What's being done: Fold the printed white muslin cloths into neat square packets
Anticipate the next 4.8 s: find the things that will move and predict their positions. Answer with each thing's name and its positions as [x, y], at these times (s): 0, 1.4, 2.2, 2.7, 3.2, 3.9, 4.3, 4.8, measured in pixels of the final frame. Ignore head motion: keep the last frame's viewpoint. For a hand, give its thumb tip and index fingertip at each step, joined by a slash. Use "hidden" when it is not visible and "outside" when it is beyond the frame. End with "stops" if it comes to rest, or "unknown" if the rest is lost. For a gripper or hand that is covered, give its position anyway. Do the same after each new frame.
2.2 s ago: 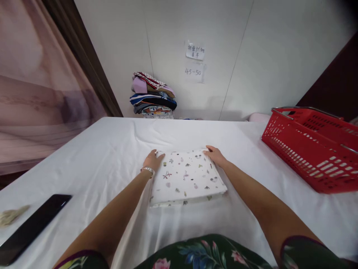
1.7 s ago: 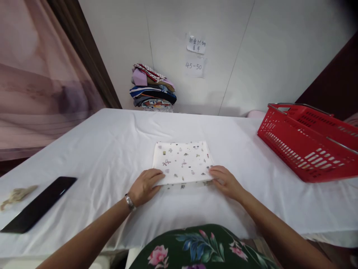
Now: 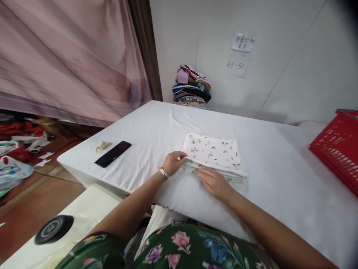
left hand: [185, 159]/[187, 157] [182, 164]/[181, 160] [182, 162]/[182, 161] [181, 162]/[182, 161] [181, 167]/[182, 160] [184, 170]/[182, 161] [182, 169]/[183, 165] [181, 167]/[184, 166]
right hand: [203, 178]/[196, 175] [191, 163]/[189, 164] [187, 163]/[186, 164] [188, 167]/[185, 167] [189, 165]/[185, 164] [186, 166]/[183, 164] [187, 166]/[184, 165] [192, 169]/[187, 167]

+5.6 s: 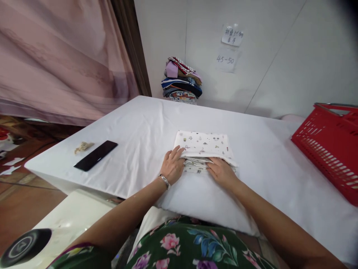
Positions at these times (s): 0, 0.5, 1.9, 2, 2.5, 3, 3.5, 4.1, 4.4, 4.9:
left hand: [182, 164]/[186, 163] [182, 166]/[186, 165] [181, 165]/[186, 165] [182, 165]/[185, 166] [182, 163]/[187, 163] [185, 167]/[187, 164] [184, 160]/[190, 155] [181, 160]/[188, 153] [182, 160]/[187, 155] [182, 162]/[185, 152]
right hand: [209, 168]/[207, 168] [212, 167]/[208, 168] [212, 170]/[208, 169] [211, 170]/[208, 169] [208, 170]/[205, 165] [194, 165]/[193, 163] [195, 170]/[193, 170] [186, 167]/[183, 167] [183, 172]/[183, 170] [184, 170]/[182, 169]

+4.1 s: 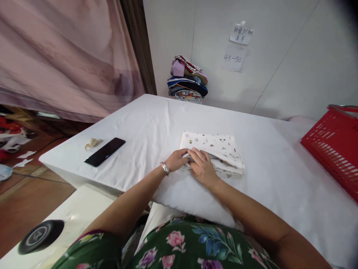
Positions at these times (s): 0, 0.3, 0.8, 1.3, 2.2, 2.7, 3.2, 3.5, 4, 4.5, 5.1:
left hand: [188, 159]/[195, 152] [189, 159]/[194, 154] [189, 160]/[192, 151] [189, 160]/[192, 151] [188, 161]/[192, 154] [180, 165]/[183, 160] [179, 170]/[181, 161] [181, 174]/[181, 165] [180, 173]/[181, 163] [183, 170]/[184, 164] [186, 168]/[189, 162]
right hand: [193, 165]/[190, 166] [190, 171]/[190, 169] [191, 169]/[188, 167] [191, 166]/[189, 166] [190, 170]/[188, 170] [188, 170]/[185, 171] [188, 171]/[184, 172] [186, 171]/[184, 171] [186, 172]/[184, 172] [195, 174]/[191, 170] [231, 172]/[225, 165]

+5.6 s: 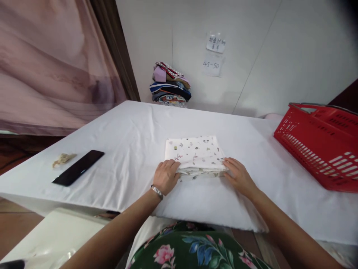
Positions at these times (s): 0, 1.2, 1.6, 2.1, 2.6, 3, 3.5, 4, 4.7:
right hand: [226, 173]/[222, 163] [227, 164]/[223, 157] [226, 161]/[222, 158] [227, 163]/[224, 160] [227, 163]/[225, 159] [227, 163]/[225, 158] stops

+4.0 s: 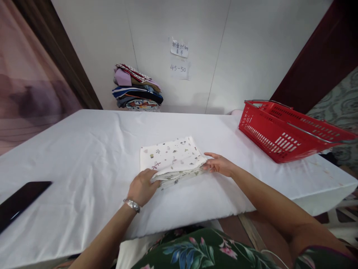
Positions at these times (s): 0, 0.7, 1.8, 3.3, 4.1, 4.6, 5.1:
left hand: [158, 179]/[159, 176] [158, 181]/[160, 176] [146, 187]/[155, 177] [146, 192]/[151, 181] [164, 178]/[162, 165] [159, 169]/[155, 159] [151, 152]/[145, 138]
right hand: [207, 162]/[204, 154] [206, 161]/[203, 153] [205, 166]/[203, 156] [206, 163]/[204, 155] [179, 163]/[178, 153] [183, 155]/[182, 147] [188, 155]/[189, 149]

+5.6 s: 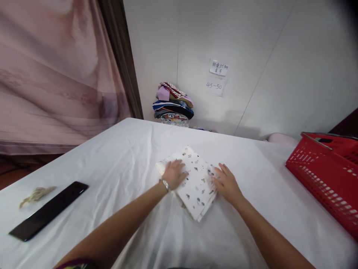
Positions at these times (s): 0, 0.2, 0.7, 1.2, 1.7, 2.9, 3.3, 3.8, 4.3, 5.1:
printed white muslin cloth: [192, 180] [190, 181] [197, 195] [192, 197] [191, 195] [193, 193] [192, 195] [192, 199] [195, 198] [196, 198]
left hand: [186, 174]/[185, 166] [193, 196]/[194, 188] [178, 199]/[173, 183] [185, 226]/[179, 200] [178, 227]/[174, 205] [177, 224]/[180, 207] [178, 242]/[181, 223] [171, 234]/[175, 221] [172, 219]/[171, 211] [175, 214]/[172, 203]
right hand: [214, 179]/[214, 170] [211, 172]/[212, 166] [223, 210]/[224, 197] [178, 183]/[177, 168] [173, 183]/[175, 171] [170, 179]/[172, 168] [171, 200]/[172, 182] [184, 227]/[179, 207] [186, 218]/[185, 203] [187, 217]/[188, 202]

